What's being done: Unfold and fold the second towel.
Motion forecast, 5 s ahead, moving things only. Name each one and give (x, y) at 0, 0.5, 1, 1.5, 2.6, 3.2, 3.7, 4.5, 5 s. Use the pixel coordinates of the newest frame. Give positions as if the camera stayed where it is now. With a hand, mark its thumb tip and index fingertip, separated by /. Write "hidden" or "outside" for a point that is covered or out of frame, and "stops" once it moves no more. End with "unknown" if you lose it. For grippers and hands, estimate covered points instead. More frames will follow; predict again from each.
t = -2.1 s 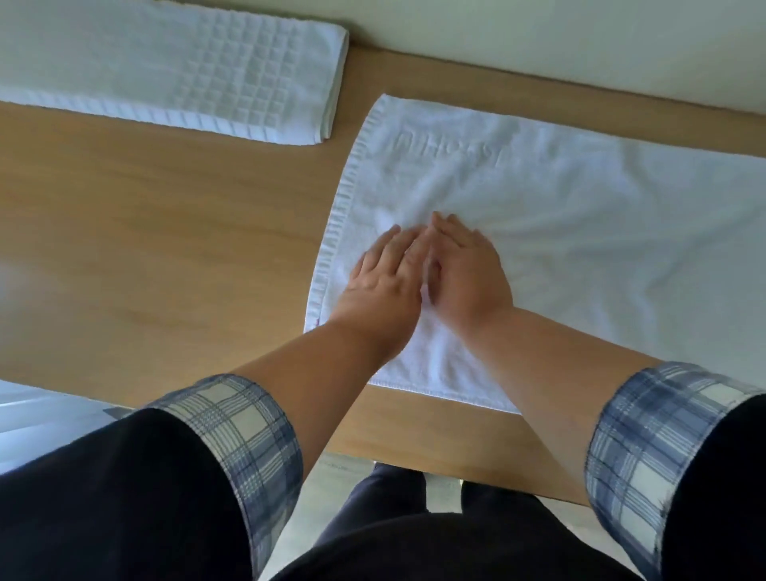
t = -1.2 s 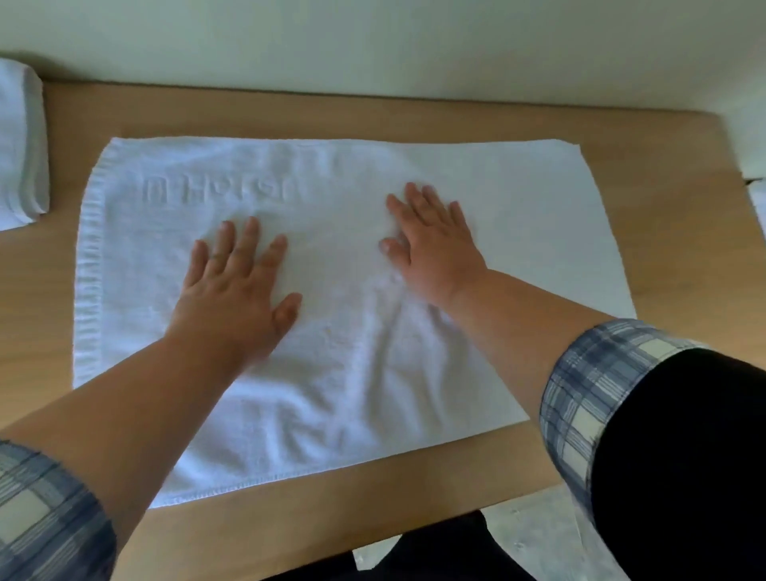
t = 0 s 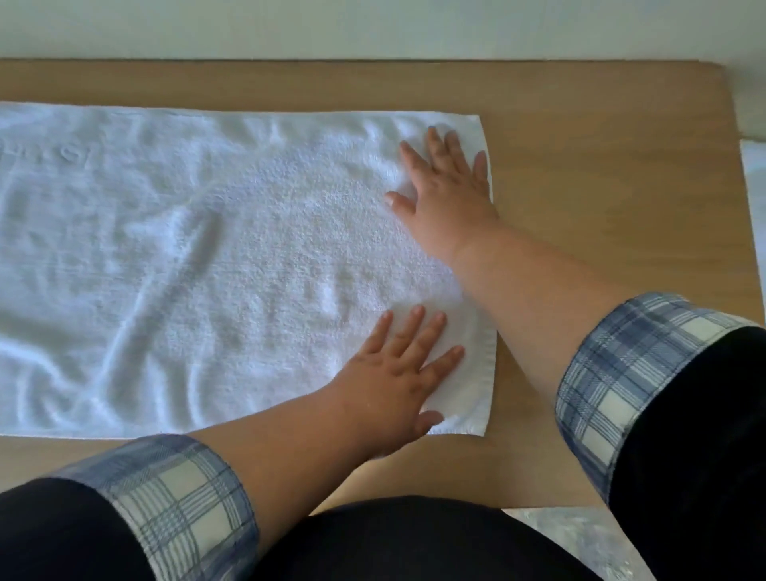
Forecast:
white hotel hand towel: (209, 264) (229, 258) (179, 257) (172, 251) (3, 298) (80, 282) (89, 263) (77, 268) (77, 268)
left hand: (445, 406)/(460, 335) (458, 388)/(494, 368) (421, 362)/(466, 348) (201, 339)/(223, 293) outside (2, 325)/outside (33, 283)/outside (49, 269)/(23, 220) (45, 363)/(29, 311)
right hand: (392, 192)/(406, 141) (467, 213)/(499, 183) (442, 232)/(459, 220) (338, 103)/(306, 62) outside (116, 224)/(146, 177) (93, 273)/(110, 218) (106, 191)/(127, 142) (95, 351)/(101, 295)

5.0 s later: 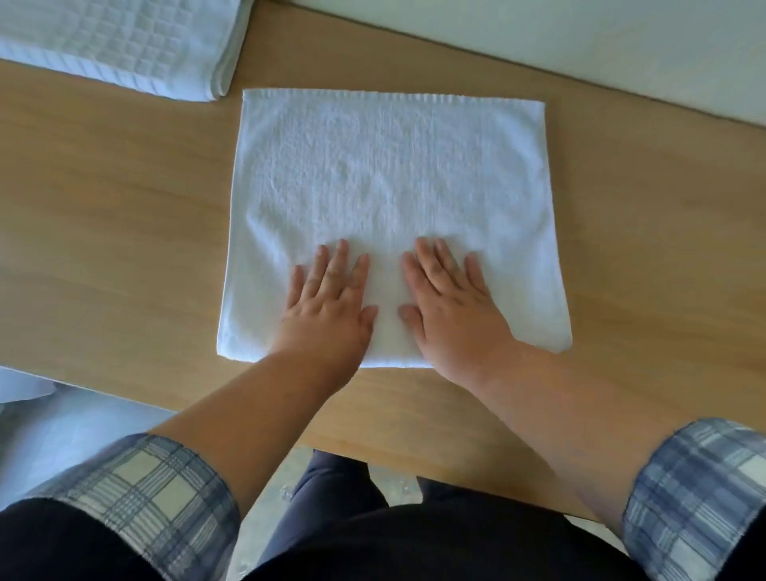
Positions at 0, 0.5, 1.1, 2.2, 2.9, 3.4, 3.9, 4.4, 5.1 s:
white hotel hand towel: (393, 218) (393, 218) (404, 246) (448, 208) (440, 203) stops
left hand: (371, 303)/(358, 251) (323, 354)/(316, 284) (208, 329)/(259, 289) (284, 104)/(274, 123) (306, 164)/(268, 135) (371, 180)/(365, 126) (370, 185)/(358, 134) (355, 170)/(347, 124) (361, 254)/(381, 203)
right hand: (407, 304)/(412, 253) (451, 368)/(499, 291) (547, 405)/(531, 373) (674, 203)/(649, 219) (587, 243)/(621, 221) (553, 239)/(571, 196) (526, 206)/(563, 170) (517, 199)/(544, 161) (581, 302)/(582, 282)

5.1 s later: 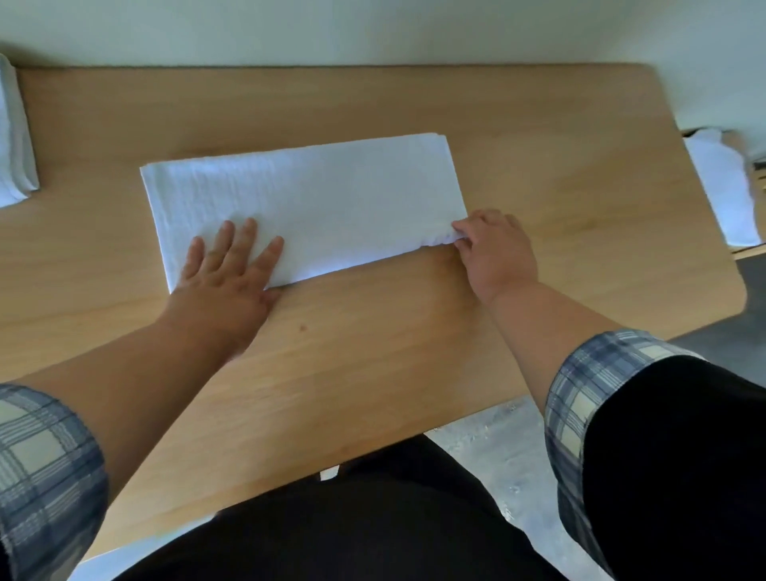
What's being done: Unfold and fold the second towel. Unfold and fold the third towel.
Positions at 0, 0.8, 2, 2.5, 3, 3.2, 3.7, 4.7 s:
white hotel hand towel: (309, 207) (319, 195) outside outside outside outside outside hidden
left hand: (277, 284)/(271, 232) (228, 229)/(227, 257) outside outside outside outside outside outside
right hand: (464, 239)/(457, 224) (419, 190)/(415, 205) outside outside outside (15, 146)/(16, 129) outside/(33, 162) outside

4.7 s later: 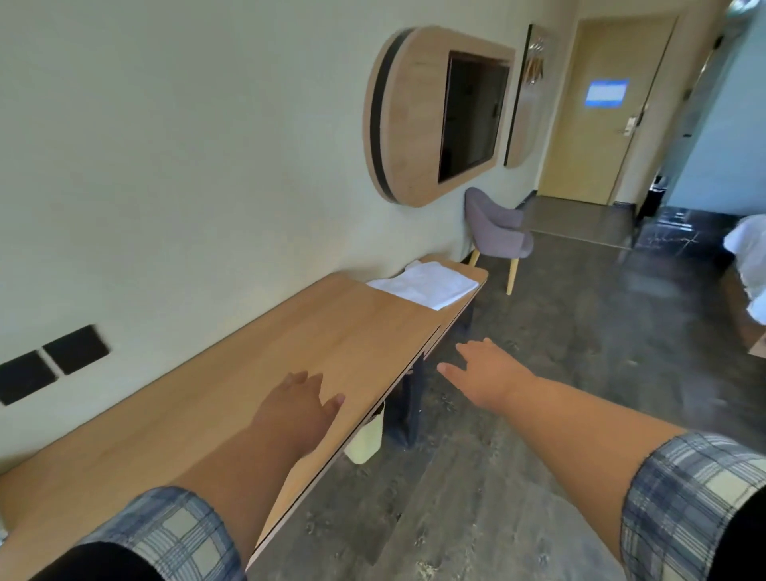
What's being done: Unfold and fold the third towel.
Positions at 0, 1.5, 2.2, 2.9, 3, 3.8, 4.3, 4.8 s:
large white bath towel: (425, 285) (425, 285) (425, 285) (417, 282) (420, 278) (437, 245) (462, 193) (474, 181)
left hand: (341, 388)/(318, 367) (434, 268)/(419, 265) (398, 286)/(391, 282) (389, 280)/(384, 281) (394, 279)/(391, 280) (421, 242)/(415, 243) (436, 194)/(427, 193) (428, 183)/(417, 182)
right hand: (439, 364)/(457, 348) (457, 251)/(456, 246) (410, 287)/(409, 281) (410, 295)/(408, 287) (411, 292)/(409, 283) (434, 243)/(441, 239) (437, 198)/(443, 196) (428, 188)/(436, 187)

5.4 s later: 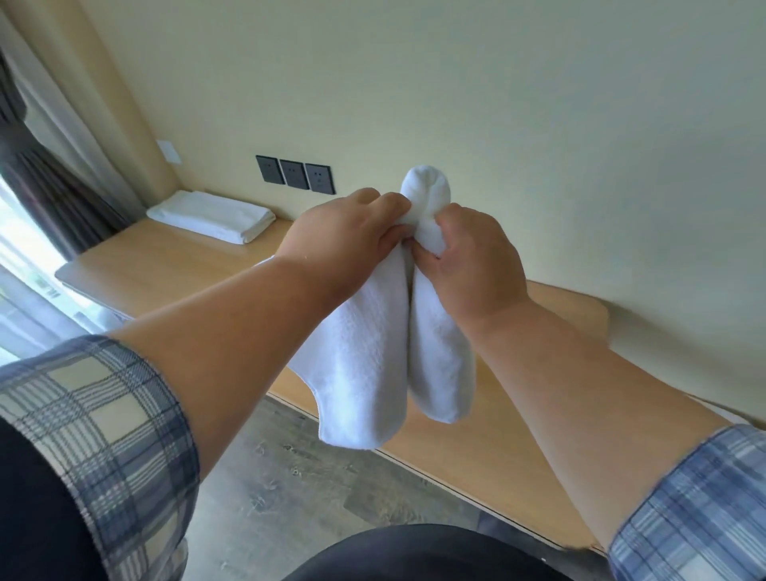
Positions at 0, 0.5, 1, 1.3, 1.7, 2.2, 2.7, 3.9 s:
large white bath towel: (393, 321) (277, 260) (256, 277) (264, 279) (301, 302) (333, 283) (384, 297) (345, 299)
left hand: (403, 222)/(395, 209) (275, 203)/(279, 200) (257, 234)/(265, 211) (276, 239)/(284, 241) (323, 259)/(320, 256) (351, 237)/(360, 238) (416, 247)/(418, 244) (345, 307)/(357, 292)
right hand: (412, 237)/(439, 247) (289, 216)/(309, 218) (270, 236)/(283, 220) (272, 257)/(283, 232) (321, 275)/(333, 274) (380, 257)/(385, 256) (410, 280)/(430, 278) (362, 290)/(367, 278)

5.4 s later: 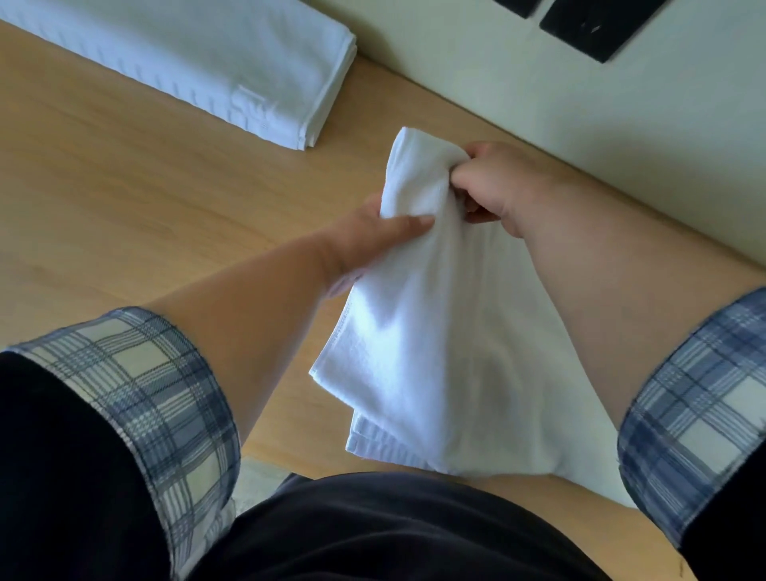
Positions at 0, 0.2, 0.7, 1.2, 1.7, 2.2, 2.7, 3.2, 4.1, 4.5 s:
large white bath towel: (491, 335) (491, 330) (494, 273) (515, 305) (518, 305) (550, 334) (573, 356) (572, 383) (499, 350) (493, 351)
left hand: (434, 226)/(431, 218) (401, 267)/(393, 255) (325, 239)/(299, 234) (336, 234)/(349, 248) (384, 348)/(374, 303) (400, 409)/(397, 387) (387, 381)/(411, 361) (369, 396)/(385, 381) (276, 279)/(282, 290) (301, 227)/(310, 257)
right hand: (453, 185)/(435, 180) (452, 163)/(437, 154) (354, 298)/(371, 223) (401, 269)/(390, 250) (537, 206)/(555, 199) (409, 402)/(419, 389) (497, 430)/(500, 398) (454, 420)/(455, 405) (314, 356)/(312, 350) (309, 378)/(308, 377)

